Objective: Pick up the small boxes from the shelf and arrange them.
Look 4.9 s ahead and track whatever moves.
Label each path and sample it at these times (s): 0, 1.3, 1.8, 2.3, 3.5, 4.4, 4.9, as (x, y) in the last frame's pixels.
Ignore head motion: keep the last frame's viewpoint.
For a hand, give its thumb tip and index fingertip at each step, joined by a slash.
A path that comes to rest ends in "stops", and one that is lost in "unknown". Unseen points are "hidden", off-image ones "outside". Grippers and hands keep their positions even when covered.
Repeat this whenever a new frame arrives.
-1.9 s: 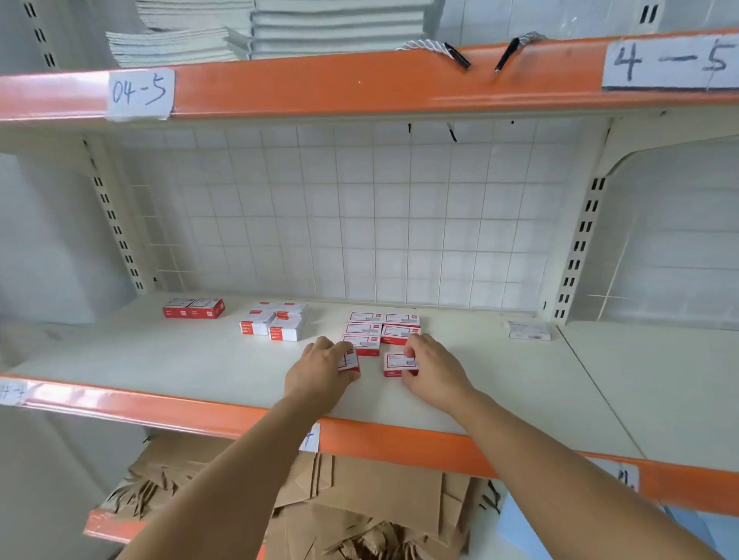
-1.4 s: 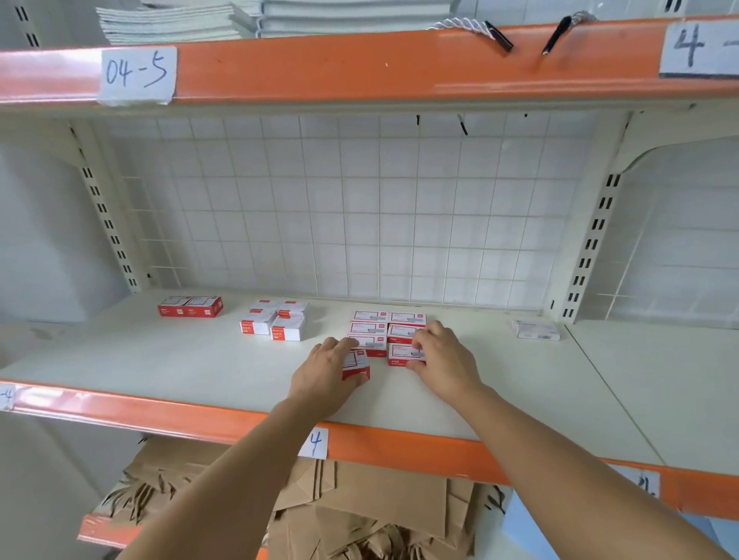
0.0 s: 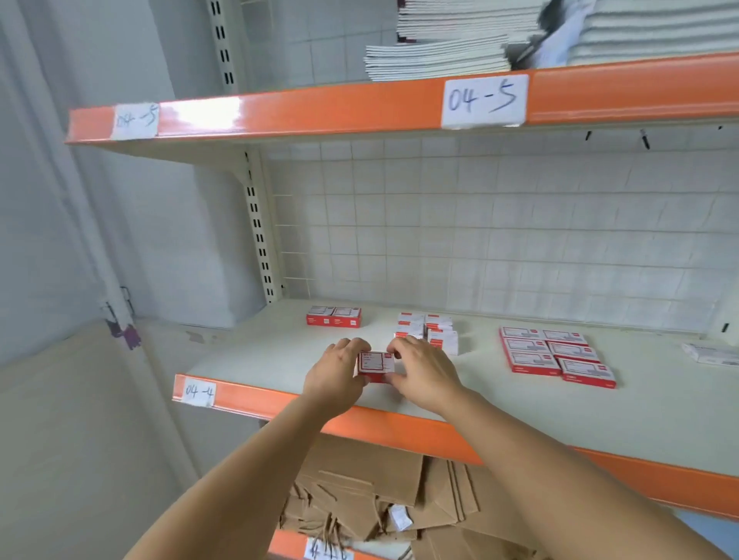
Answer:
small red box with white label: (375, 366) (317, 326) (320, 321) (315, 327) stops
left hand: (366, 370)/(366, 343) (305, 330)/(310, 308) (326, 318)/(326, 300) (453, 340)/(456, 321) outside outside outside
right hand: (384, 368)/(387, 346) (327, 325)/(329, 311) (337, 319)/(347, 309) (490, 353)/(509, 334) outside outside outside

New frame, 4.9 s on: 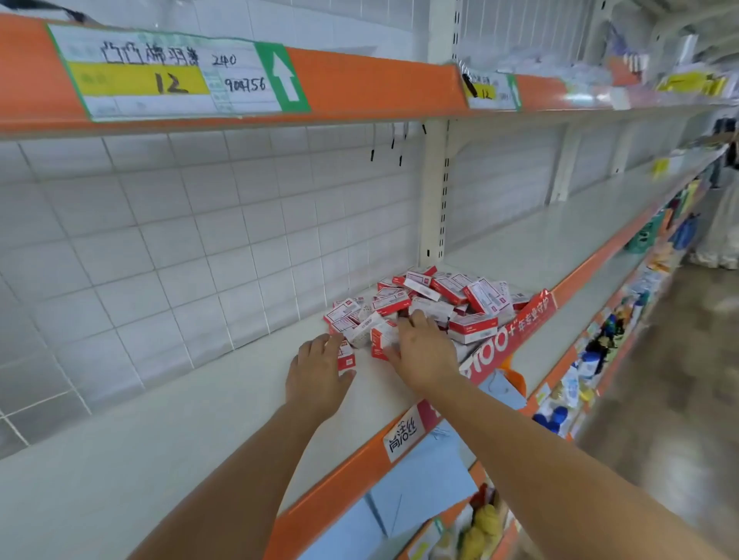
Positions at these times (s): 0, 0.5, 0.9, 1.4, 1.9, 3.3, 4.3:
small red box with white label: (344, 357) (346, 354) (332, 367) (264, 421) outside hidden hidden
small white box with red patch: (383, 341) (379, 343) (376, 343) (301, 400) (106, 546) hidden hidden
left hand: (353, 361)/(338, 326) (352, 354)/(342, 329) (337, 366)/(328, 344) (272, 421)/(257, 399) outside unknown
right hand: (384, 340)/(397, 315) (373, 334)/(396, 323) (369, 338)/(388, 315) (308, 404)/(301, 378) (123, 549)/(104, 519) unknown

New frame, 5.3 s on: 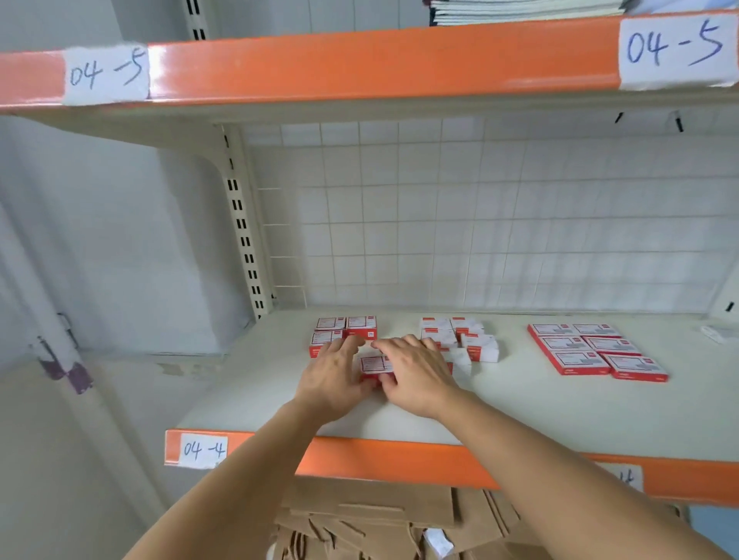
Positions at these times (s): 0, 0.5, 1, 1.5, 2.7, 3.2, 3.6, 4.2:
small red box with white label: (374, 366) (366, 348) (358, 341) stops
left hand: (374, 375)/(364, 339) (338, 342)/(337, 326) (340, 339)/(339, 328) (470, 350)/(471, 332) outside outside outside outside
right hand: (379, 367)/(370, 337) (373, 346)/(367, 334) (361, 343)/(363, 327) (505, 354)/(508, 337) outside outside outside outside

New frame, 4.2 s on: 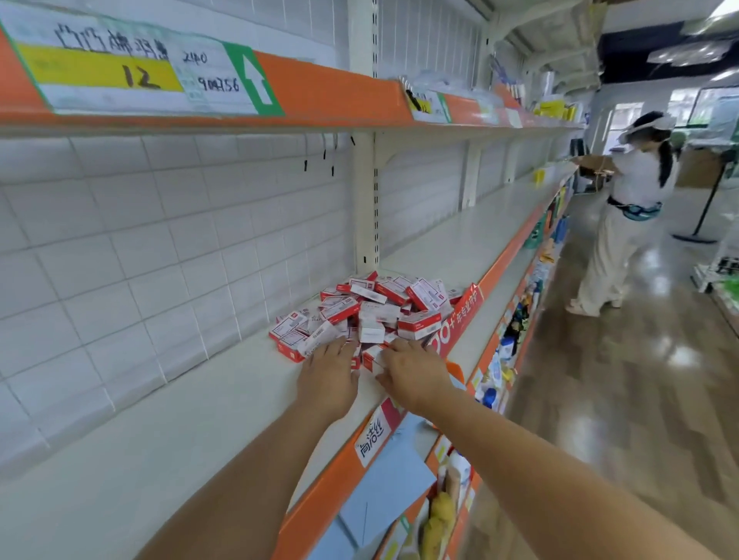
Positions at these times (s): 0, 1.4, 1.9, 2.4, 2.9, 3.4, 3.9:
small red box with white label: (352, 358) (276, 437) outside hidden hidden hidden hidden
small white box with red patch: (373, 359) (303, 419) outside hidden hidden hidden hidden
left hand: (357, 363)/(354, 330) (282, 433)/(264, 402) outside unknown
right hand: (377, 369)/(385, 353) (314, 415)/(293, 390) (169, 552)/(124, 523) unknown

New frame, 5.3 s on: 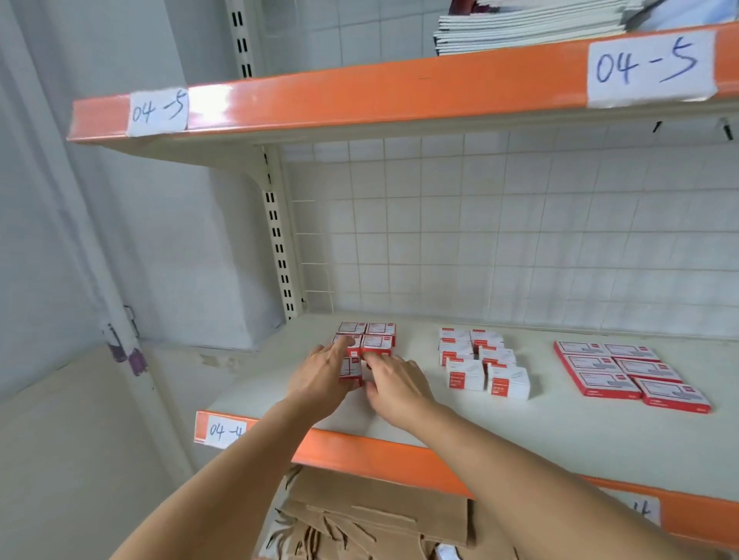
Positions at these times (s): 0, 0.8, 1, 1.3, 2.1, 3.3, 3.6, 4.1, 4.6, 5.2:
left hand: (358, 377)/(350, 342) (344, 370)/(347, 351) (343, 364)/(345, 346) (359, 355)/(352, 332) (639, 436)/(620, 398) outside outside outside outside outside
right hand: (367, 373)/(360, 356) (360, 360)/(363, 348) (358, 360)/(360, 349) (369, 354)/(372, 342) (727, 456)/outside unknown

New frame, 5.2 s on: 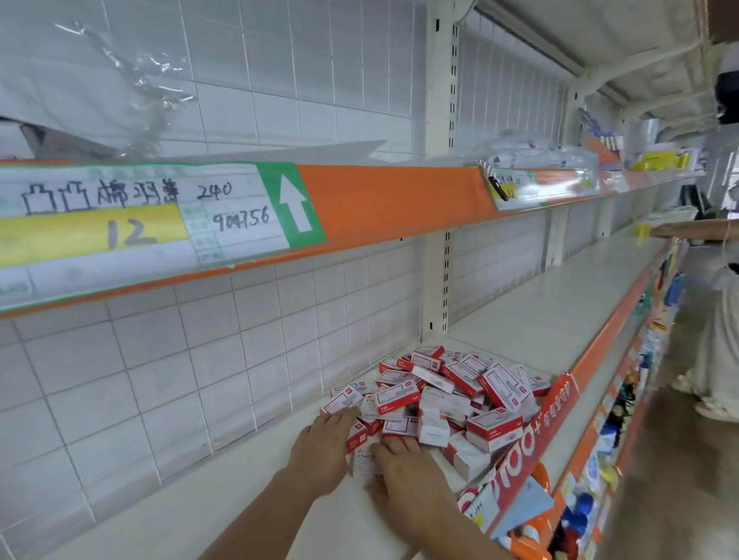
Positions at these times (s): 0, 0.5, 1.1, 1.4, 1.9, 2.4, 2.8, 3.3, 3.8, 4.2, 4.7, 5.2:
small red box with white label: (354, 434) (335, 461) (249, 548) outside hidden hidden hidden hidden hidden hidden hidden hidden
thin pale white box: (366, 461) (363, 472) (291, 528) outside hidden hidden outside outside outside outside outside hidden
left hand: (347, 439)/(358, 397) (344, 463)/(330, 437) (261, 542)/(245, 504) outside unknown
right hand: (369, 471)/(367, 439) (366, 472)/(361, 445) (305, 519)/(287, 490) outside outside unknown

